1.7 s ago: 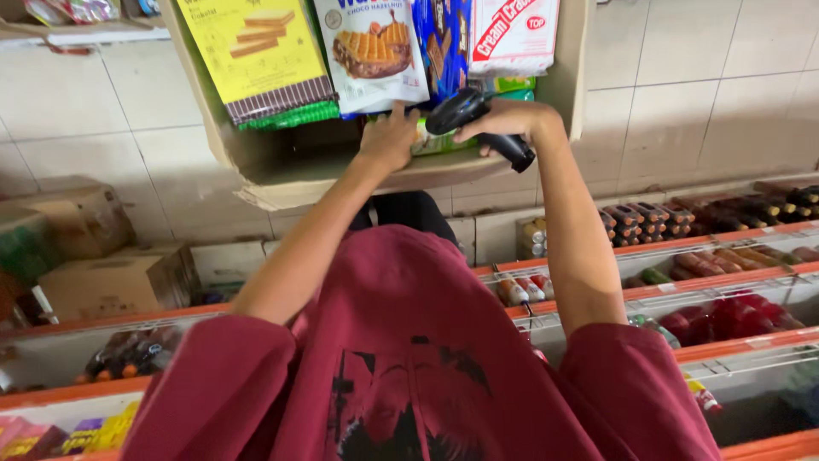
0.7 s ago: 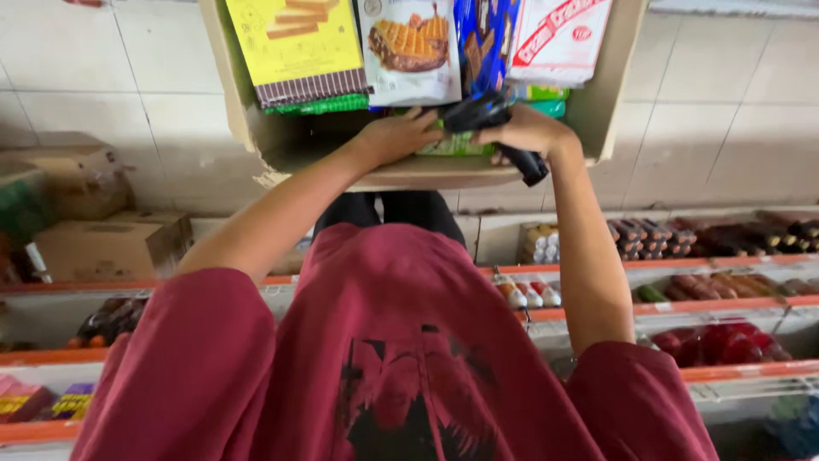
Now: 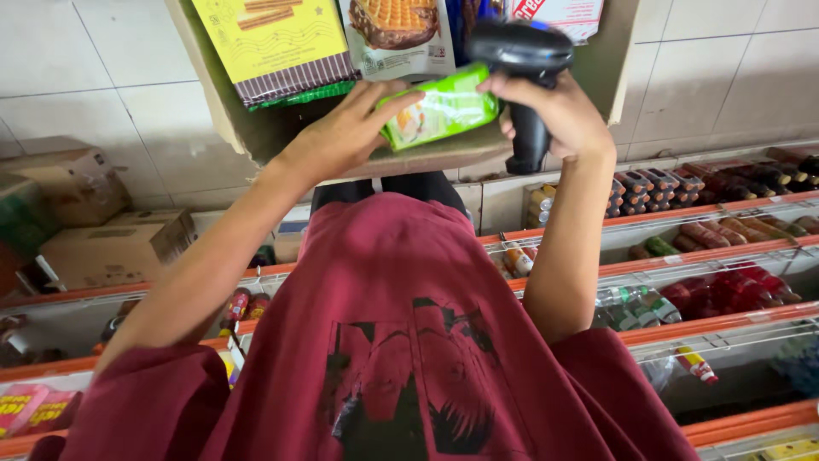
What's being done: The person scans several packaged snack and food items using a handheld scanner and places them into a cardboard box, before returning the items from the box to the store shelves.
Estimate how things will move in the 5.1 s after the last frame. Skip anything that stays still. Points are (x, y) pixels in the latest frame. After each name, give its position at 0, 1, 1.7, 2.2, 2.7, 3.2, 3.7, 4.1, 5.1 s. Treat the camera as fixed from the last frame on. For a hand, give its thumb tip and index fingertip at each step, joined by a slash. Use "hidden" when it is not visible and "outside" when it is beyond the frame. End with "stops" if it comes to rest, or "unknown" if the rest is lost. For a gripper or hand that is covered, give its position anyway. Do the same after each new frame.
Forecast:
black handheld barcode scanner: (522, 79) outside outside outside outside outside outside outside outside
light green Hong Puff biscuit pack: (438, 109) outside outside outside (259, 1) outside outside outside outside
left hand: (377, 137)/(421, 96) outside (253, 47)/outside (235, 22)/outside (273, 52)/outside (290, 44)/outside (272, 46)/outside (282, 37)/outside (278, 72)/(253, 37)
right hand: (500, 85)/(495, 72) outside outside outside (289, 18)/(312, 4) (282, 28)/outside (285, 27)/outside (289, 37)/(306, 6) (300, 23)/outside

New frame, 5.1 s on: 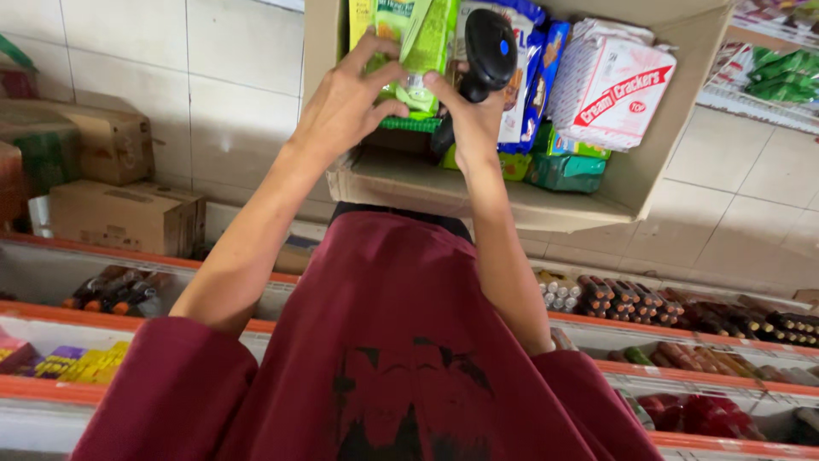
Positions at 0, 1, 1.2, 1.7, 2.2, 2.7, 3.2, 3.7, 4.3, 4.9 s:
black handheld barcode scanner: (484, 61) (443, 146) (445, 128) (467, 68) (468, 73) (433, 152) (448, 141) (483, 59) (446, 27) (506, 47)
light green Hong Puff biscuit pack: (413, 49) (393, 47) (391, 45) (399, 62) (400, 69) (397, 63) (399, 53) (383, 33) (382, 36) (298, 54)
left hand: (406, 113)/(400, 82) (392, 99)/(387, 65) (390, 101)/(386, 71) (381, 111)/(388, 74) (385, 108)/(385, 83) (381, 102)/(381, 74) (389, 117)/(404, 88) (423, 115)/(387, 47) (384, 74)/(335, 13) (271, 115)/(258, 68)
right hand: (429, 78)/(454, 66) (411, 163)/(409, 164) (412, 141)/(413, 140) (404, 87)/(421, 68) (408, 94)/(424, 73) (404, 165)/(405, 180) (416, 162)/(431, 157) (458, 86)/(492, 71) (445, 72)/(456, 52) (301, 66)/(309, 36)

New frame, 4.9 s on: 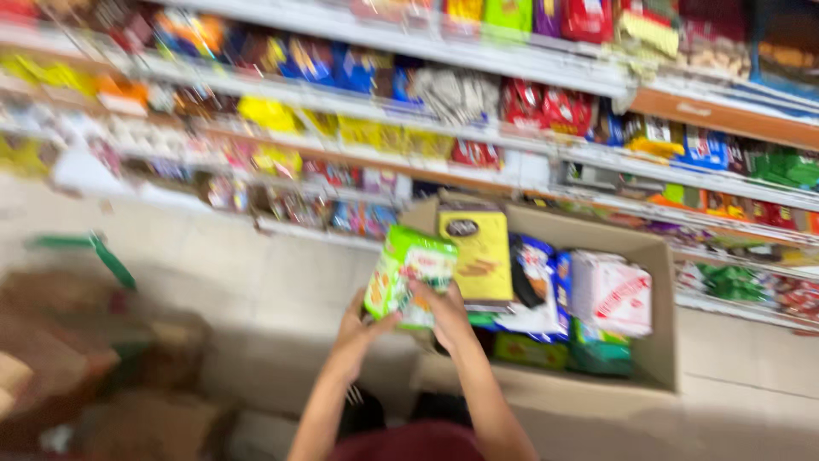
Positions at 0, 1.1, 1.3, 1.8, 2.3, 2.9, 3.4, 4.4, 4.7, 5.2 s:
light green Hong Puff biscuit pack: (411, 275) (372, 88) (327, 42) outside outside outside outside outside outside outside
left hand: (395, 311)/(383, 283) (341, 150)/(339, 91) (317, 92)/(314, 50) outside outside outside outside outside outside outside
right hand: (413, 281)/(415, 265) (360, 111)/(395, 82) (315, 64)/(354, 22) outside outside outside outside outside outside outside

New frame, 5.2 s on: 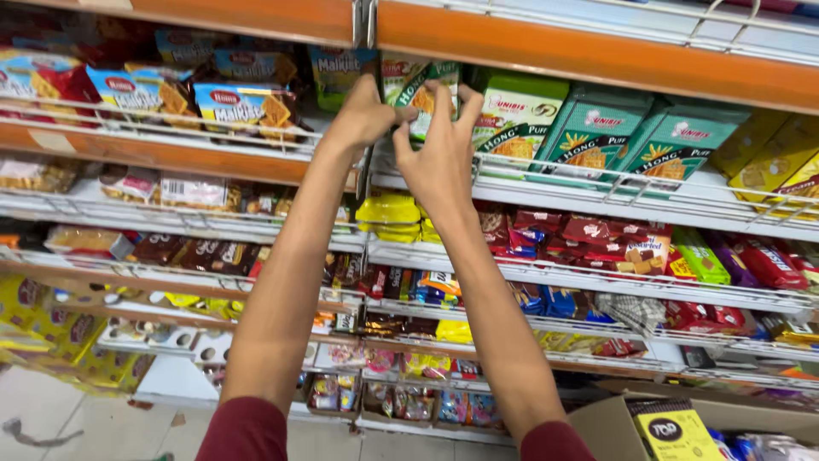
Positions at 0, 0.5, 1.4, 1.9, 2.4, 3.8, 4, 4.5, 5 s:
light green Hong Puff biscuit pack: (420, 96) (419, 100) (432, 108) hidden hidden hidden hidden hidden hidden
left hand: (410, 114)/(390, 95) (409, 118)/(395, 92) (434, 137)/(382, 75) (596, 411)/(585, 374) outside outside outside outside outside
right hand: (403, 127)/(430, 85) (412, 138)/(422, 111) (449, 217)/(454, 200) (581, 435)/(583, 400) outside outside outside outside outside

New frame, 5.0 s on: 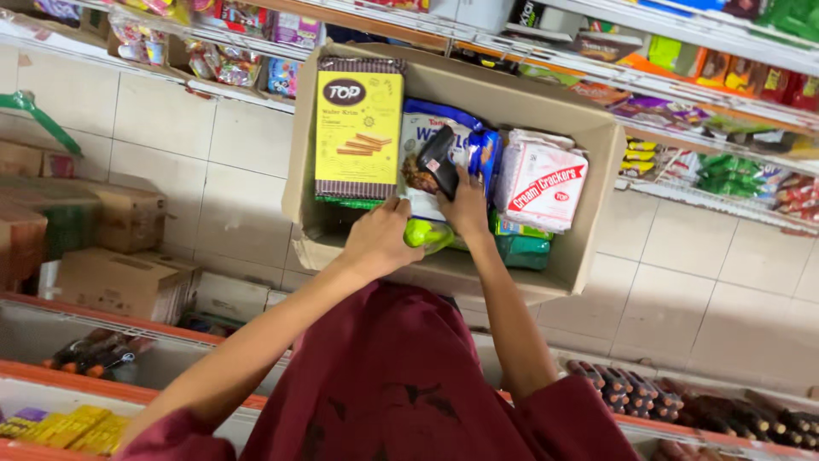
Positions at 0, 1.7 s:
slim lime green biscuit pack: (430, 234) (379, 185)
right hand: (439, 195)/(460, 166) (381, 191)/(406, 168)

